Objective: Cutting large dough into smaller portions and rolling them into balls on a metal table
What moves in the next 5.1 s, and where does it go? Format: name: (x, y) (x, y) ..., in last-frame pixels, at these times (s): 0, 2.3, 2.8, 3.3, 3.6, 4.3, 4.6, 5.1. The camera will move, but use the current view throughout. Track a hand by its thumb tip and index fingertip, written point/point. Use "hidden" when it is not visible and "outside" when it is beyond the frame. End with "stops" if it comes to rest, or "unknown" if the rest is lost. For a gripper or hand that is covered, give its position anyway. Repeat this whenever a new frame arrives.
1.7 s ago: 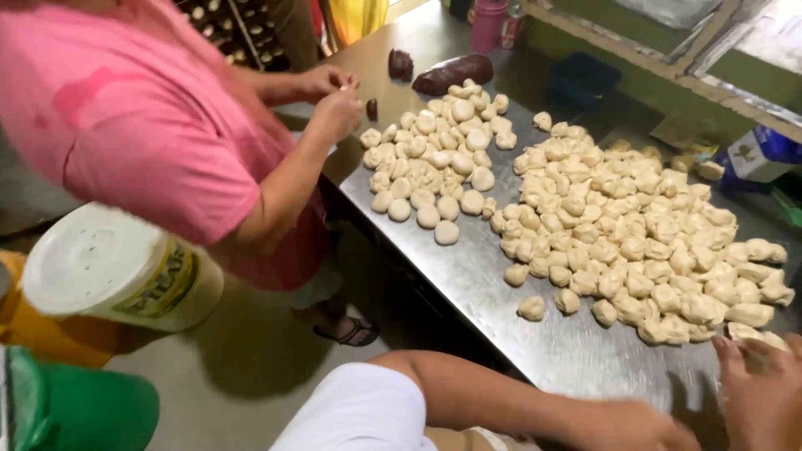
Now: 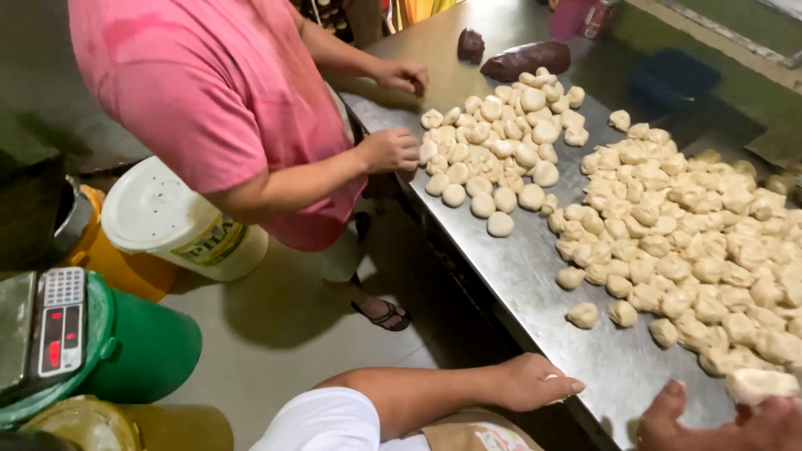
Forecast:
small dough piece: (551, 378) outside outside outside outside outside outside outside
left hand: (582, 384)/(540, 394) outside outside outside outside outside outside outside

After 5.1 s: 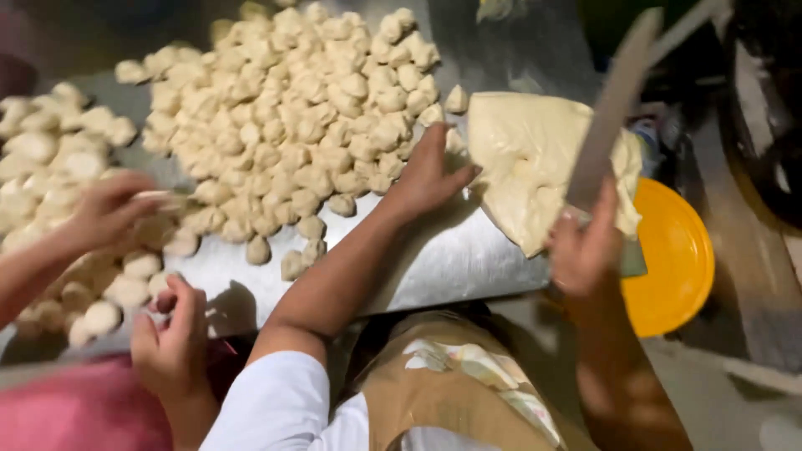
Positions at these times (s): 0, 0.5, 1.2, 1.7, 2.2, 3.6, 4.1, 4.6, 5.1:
large steel kitchen knife: (606, 128) (498, 151) (576, 287) (568, 174) stops
strip of dough: hidden (474, 173) (421, 221) (422, 261) (409, 236) (374, 287) (348, 302) (362, 283) (371, 291)
left hand: (481, 175)/(458, 133) (493, 120)/(487, 96) (401, 236)/(385, 220) (398, 273)/(388, 258) (394, 257)/(387, 246) (412, 283)/(420, 282) (343, 227)/(376, 241) (393, 226)/(390, 199) (428, 286)/(427, 288)
right hand: (570, 216)/(606, 176) (490, 159)/(506, 110) (597, 336)/(588, 278) (403, 276)/(398, 245) (426, 243)/(432, 206) (394, 207)/(416, 208) (317, 268)/(340, 268) (377, 202)/(375, 150) (366, 164)/(390, 134)

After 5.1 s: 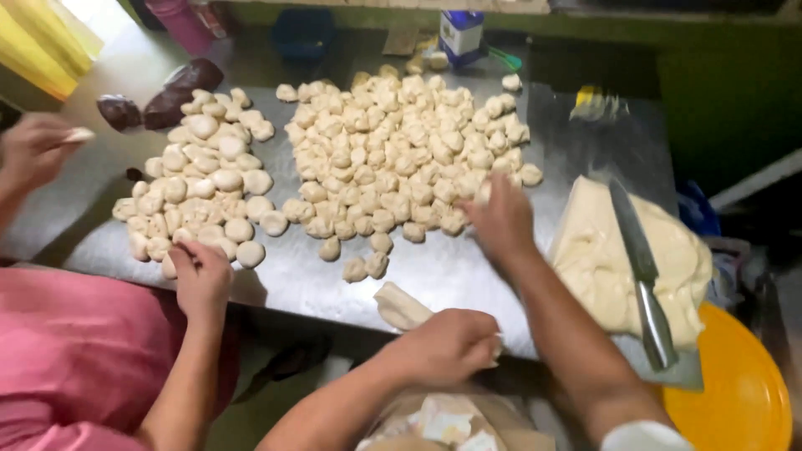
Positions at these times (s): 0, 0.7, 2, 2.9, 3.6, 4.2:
strip of dough: (426, 319) (393, 315) (414, 314) (451, 302) (402, 310) (435, 327)
left hand: (480, 332)/(478, 334) (436, 322)/(436, 328) (447, 262)/(466, 252) (452, 254)/(450, 223) (401, 242)/(426, 231) (456, 314)/(462, 319)
right hand: (453, 209)/(481, 191) (411, 189)/(450, 136) (444, 215)/(471, 181) (461, 256)/(470, 213) (413, 280)/(427, 253) (458, 235)/(486, 226)

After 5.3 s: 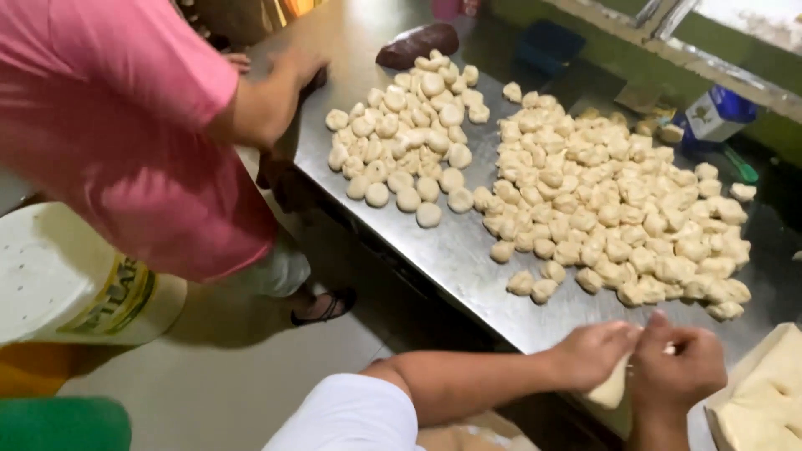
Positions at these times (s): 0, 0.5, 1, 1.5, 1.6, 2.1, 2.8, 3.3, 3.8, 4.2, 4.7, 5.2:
strip of dough: (612, 380) (626, 393) (639, 406) (600, 399) (596, 377) (536, 371) (586, 362) (565, 395) (560, 382) (557, 372) hidden hidden
left hand: (632, 319)/(636, 334) (646, 436)/(667, 436) (667, 346)/(674, 353) (616, 317)/(623, 311) (605, 309)/(612, 314) (564, 350)/(554, 367) (574, 341)/(576, 366) (590, 397)/(588, 406) (553, 388)/(562, 392) (570, 355)/(572, 379) (527, 352)/(558, 386) (483, 427)/(482, 449)
right hand: (647, 314)/(659, 338) (659, 298)/(705, 304) (664, 333)/(674, 347) (617, 376)/(626, 356) (610, 345)/(623, 341) (574, 313)/(586, 327) (612, 359)/(600, 345) (582, 342)/(595, 345) (578, 392)/(571, 411) (573, 350)/(577, 355) (560, 385)/(561, 386) (483, 410)/(497, 414)

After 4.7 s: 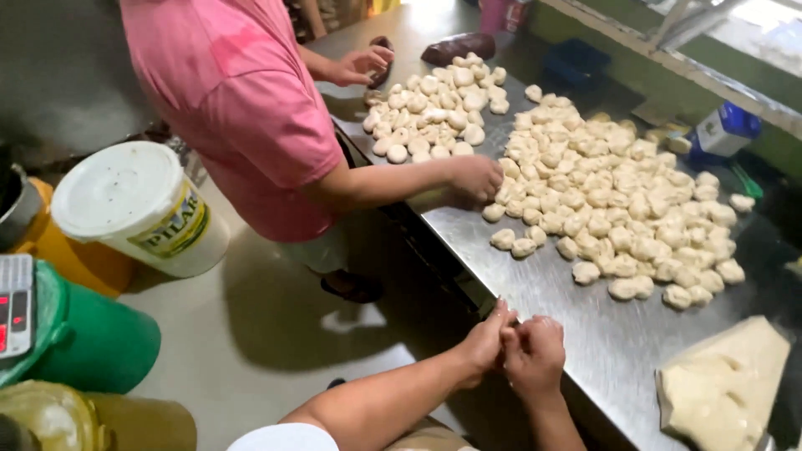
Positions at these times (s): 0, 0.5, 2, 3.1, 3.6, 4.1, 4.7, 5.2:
large steel kitchen knife: hidden hidden outside (713, 437) outside outside stops
large slab of dough: (727, 386) (727, 386) (786, 421) (783, 449) stops
strip of dough: hidden hidden hidden (697, 392) (581, 343) (583, 329) (571, 352) (592, 317)
left hand: (501, 300)/(523, 334) (447, 349)/(443, 368) (686, 435)/(684, 384) (763, 353)/(773, 345) (532, 308)/(527, 288) (572, 337)/(558, 318) (554, 360)/(564, 346) (624, 347)/(615, 337)
right hand: (521, 324)/(525, 330) (449, 329)/(461, 338) outside outside/(755, 427) outside (585, 346)/(621, 341) (589, 398)/(618, 395) (660, 317)/(700, 321)

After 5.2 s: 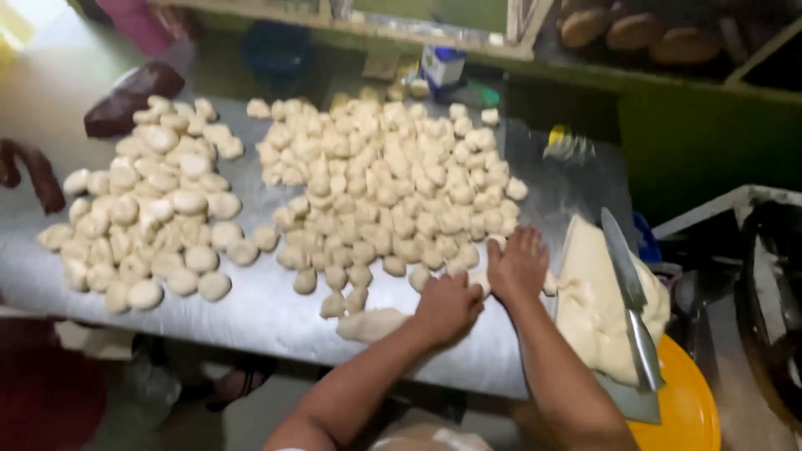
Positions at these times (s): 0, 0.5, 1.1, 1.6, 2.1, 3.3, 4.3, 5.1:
strip of dough: (445, 298) (459, 334) (347, 325) (386, 338) (414, 350) (386, 345) (389, 371) (371, 345)
left hand: (481, 315)/(470, 308) (507, 363)/(483, 361) (364, 299)/(381, 306) (450, 340)/(456, 337) (465, 322)/(473, 337) (454, 334)/(469, 341) (445, 397)/(457, 382) (427, 336)/(433, 310)
right hand: (488, 257)/(514, 238) (534, 360)/(525, 324) (345, 322)/(350, 277) (444, 254)/(461, 255) (473, 287)/(482, 307) (453, 302)/(464, 308) (426, 255)/(457, 245) (427, 272)/(445, 232)

